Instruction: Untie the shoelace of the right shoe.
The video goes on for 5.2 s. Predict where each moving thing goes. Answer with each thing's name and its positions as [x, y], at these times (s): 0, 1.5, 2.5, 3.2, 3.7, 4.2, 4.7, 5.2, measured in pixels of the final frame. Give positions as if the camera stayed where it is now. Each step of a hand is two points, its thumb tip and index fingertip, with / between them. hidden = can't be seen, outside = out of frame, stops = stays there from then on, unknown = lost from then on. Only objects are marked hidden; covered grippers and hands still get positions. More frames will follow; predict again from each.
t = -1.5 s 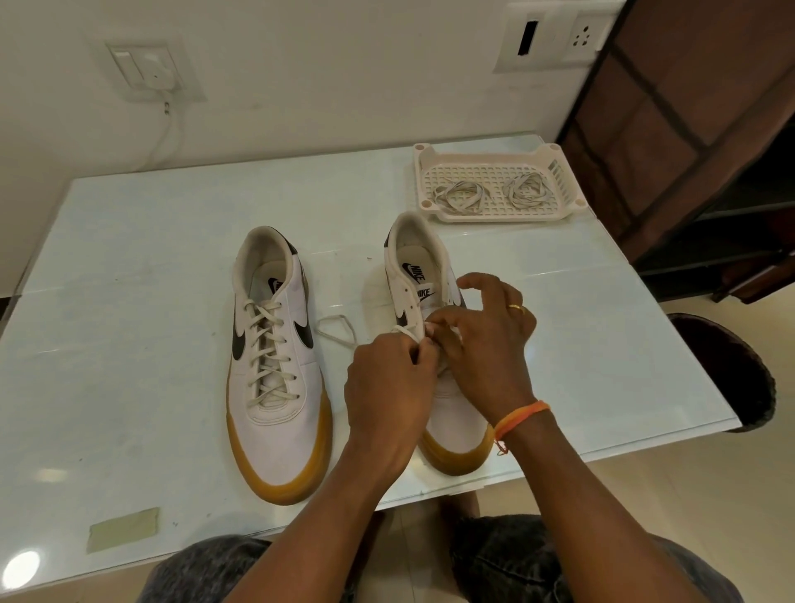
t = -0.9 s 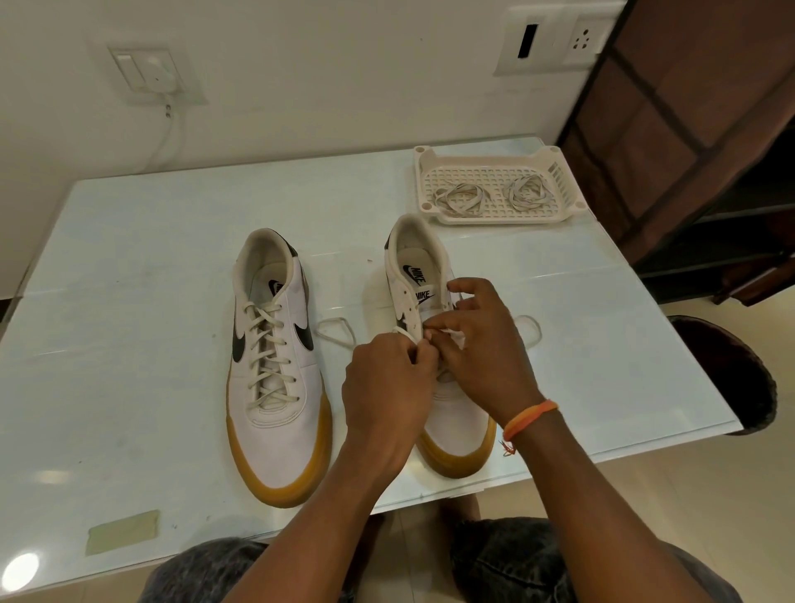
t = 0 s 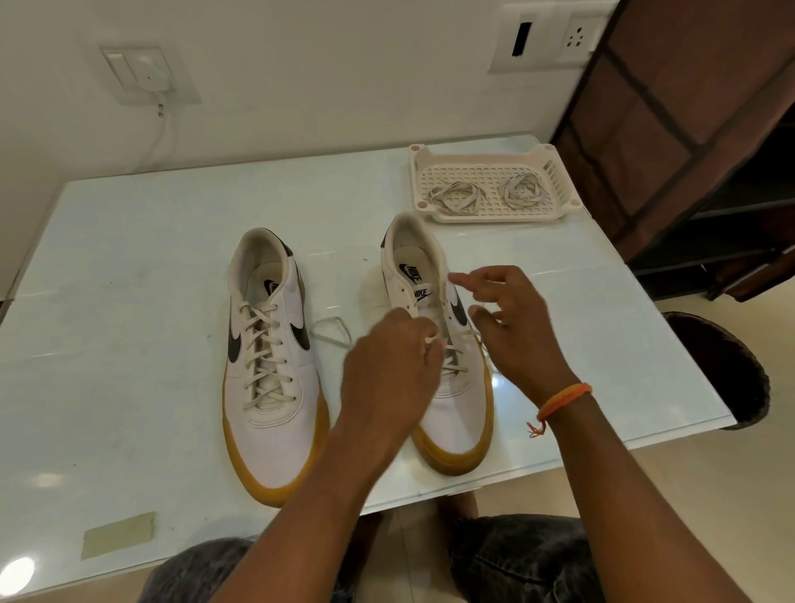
white sneaker with gum sole: [443, 343] [422, 337] [415, 337] stops
white shoelace: [448, 353] [424, 346] [395, 325] [406, 333] [409, 333] [404, 330] [404, 333] [404, 337]
left hand: [440, 327]/[438, 329] [413, 328]/[404, 318] [324, 277]/[328, 282] [401, 304]/[402, 311] [390, 322]/[392, 301] [385, 300]/[384, 303] [367, 301]/[369, 304] [369, 303]/[377, 311]
right hand: [475, 308]/[452, 281] [423, 350]/[444, 402] [421, 351]/[446, 404] [420, 351]/[445, 402] [420, 351]/[445, 400] [421, 350]/[446, 401] [440, 333]/[453, 339] [434, 325]/[441, 323]

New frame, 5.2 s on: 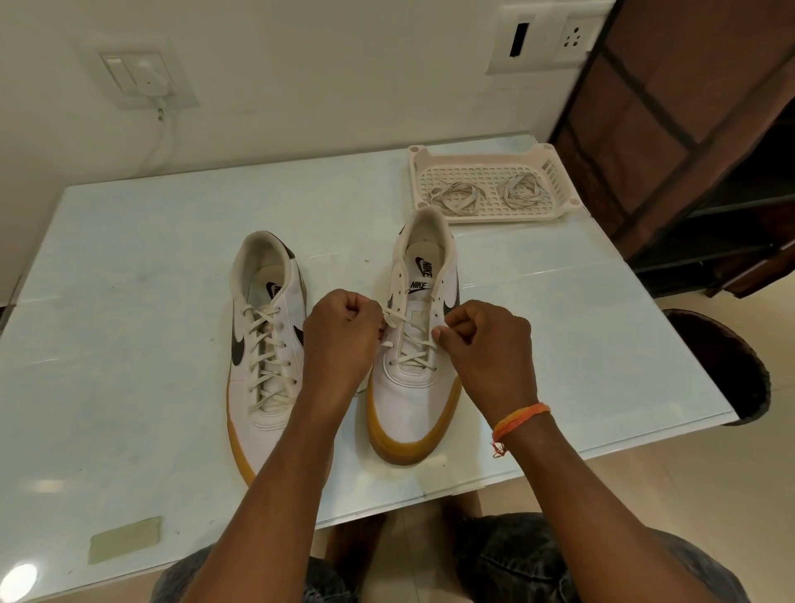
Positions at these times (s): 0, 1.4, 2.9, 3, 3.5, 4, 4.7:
white shoelace: [407, 338] [406, 347] [441, 337] [435, 342] [459, 330] [432, 346] [430, 340]
left hand: [372, 304]/[380, 312] [365, 348]/[358, 353] [426, 332]/[411, 342] [425, 333]/[411, 338] [423, 333]/[412, 343] [424, 332]/[409, 334] [395, 337]/[396, 340]
right hand: [436, 326]/[444, 324] [425, 328]/[423, 322] [475, 308]/[477, 285] [443, 324]/[439, 303] [513, 288]/[512, 299] [438, 319]/[439, 320] [488, 296]/[485, 304]

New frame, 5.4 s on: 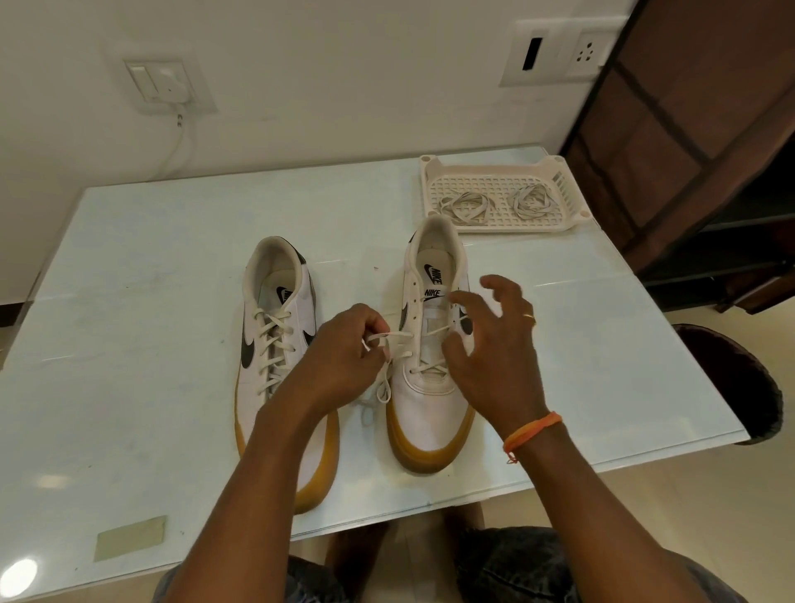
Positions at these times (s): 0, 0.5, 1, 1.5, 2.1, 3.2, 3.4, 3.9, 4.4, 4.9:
white shoelace: [419, 348] [398, 344] [421, 351] [441, 341] [443, 339] [477, 332] [493, 350] [449, 365] [431, 357] [438, 366]
left hand: [382, 341]/[388, 335] [333, 296]/[346, 271] [368, 332]/[331, 285] [424, 339]/[408, 355] [421, 336]/[411, 371] [413, 333]/[407, 373] [419, 328]/[407, 363] [441, 337]/[437, 342] [416, 337]/[411, 358] [438, 335]/[431, 327]
right hand: [450, 335]/[452, 304] [429, 348]/[438, 355] [433, 339]/[443, 346] [478, 317]/[482, 319] [496, 305]/[495, 305] [504, 302]/[497, 309] [531, 303]/[530, 309] [456, 334]/[439, 303] [461, 325]/[445, 312] [440, 379]/[491, 405]

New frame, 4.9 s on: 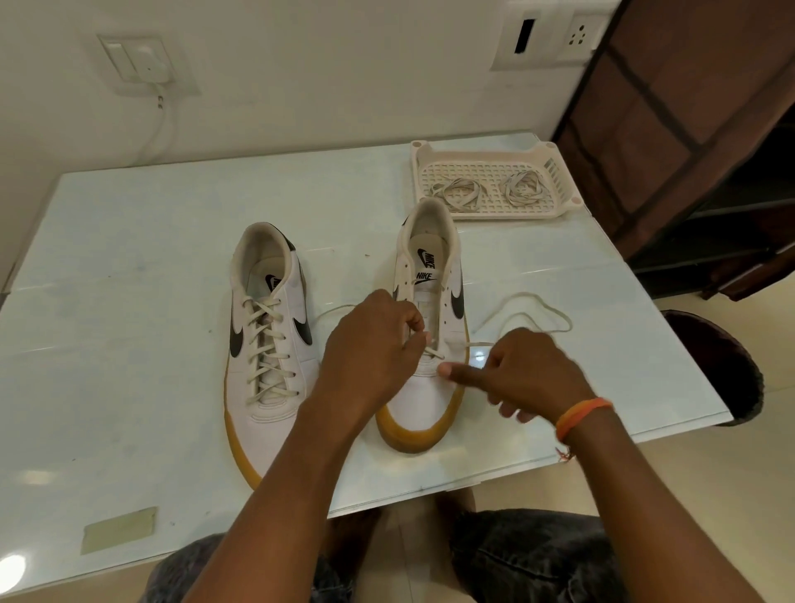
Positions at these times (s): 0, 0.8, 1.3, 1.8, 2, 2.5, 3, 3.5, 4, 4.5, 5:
white shoelace: [431, 352] [412, 344] [423, 347] [437, 349] [432, 350] [434, 349] [409, 336] [432, 351] [417, 344] [435, 350] [348, 329]
left hand: [431, 320]/[423, 313] [381, 301]/[367, 294] [403, 306]/[410, 312] [416, 367]/[420, 340] [407, 342]/[417, 333] [411, 342]/[421, 330] [347, 296]/[347, 281] [414, 348]/[421, 334] [398, 302]/[401, 298] [426, 335]/[425, 329] [425, 323]/[420, 322]
right hand: [433, 365]/[483, 391] [425, 375]/[475, 378] [425, 375]/[475, 375] [424, 373]/[471, 372] [424, 373]/[472, 372] [424, 376]/[471, 371] [426, 375]/[473, 372] [424, 374]/[469, 372] [424, 378]/[471, 375] [455, 333]/[456, 331] [439, 337]/[423, 314]

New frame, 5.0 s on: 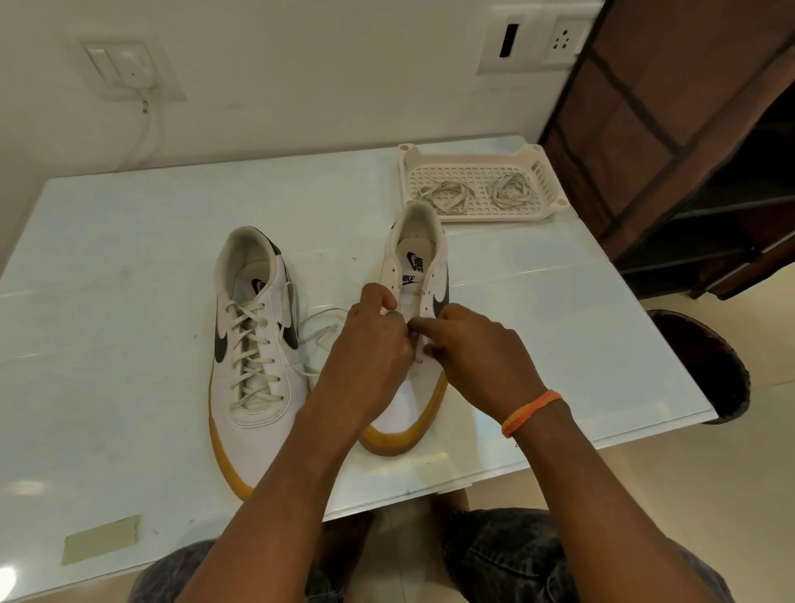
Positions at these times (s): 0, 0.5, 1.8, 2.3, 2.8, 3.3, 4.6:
white shoelace: [333, 333] [388, 350] [344, 339] [358, 338] [350, 341] [355, 343] [394, 340]
left hand: [410, 326]/[405, 325] [331, 361]/[334, 368] [416, 365]/[393, 347] [427, 368]/[403, 356] [424, 363]/[403, 352] [415, 363]/[402, 350] [421, 364]/[383, 375]
right hand: [423, 340]/[408, 317] [419, 331]/[416, 319] [407, 336]/[411, 336] [459, 301]/[461, 298] [455, 300]/[454, 306] [413, 336]/[408, 334] [432, 309]/[436, 309]

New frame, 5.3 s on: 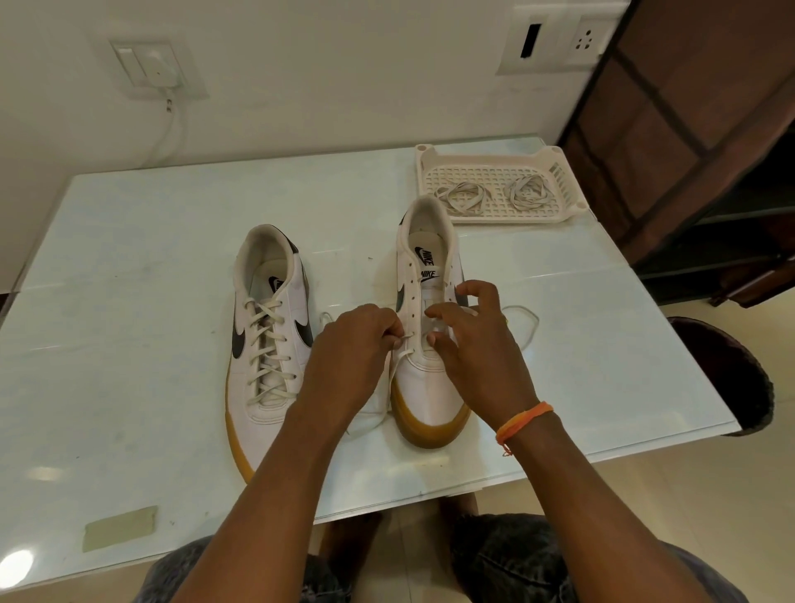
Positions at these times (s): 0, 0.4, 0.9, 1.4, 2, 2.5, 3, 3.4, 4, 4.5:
white shoelace: [402, 346] [416, 337] [407, 335] [421, 338] [469, 327] [433, 344] [497, 348] [464, 353] [442, 350] [429, 330]
left hand: [397, 332]/[402, 334] [382, 297]/[388, 299] [436, 365]/[408, 342] [446, 393]/[422, 377] [450, 392]/[424, 371] [429, 331]/[403, 360] [426, 329]/[400, 337] [430, 360]/[429, 342] [435, 332]/[423, 336] [405, 304]/[414, 313]
right hand: [434, 335]/[430, 315] [435, 333]/[435, 325] [430, 327]/[441, 329] [441, 320]/[439, 297] [516, 292]/[509, 295] [441, 324]/[440, 320] [521, 301]/[528, 308] [465, 296]/[482, 321] [452, 311]/[459, 338] [451, 312]/[458, 329]

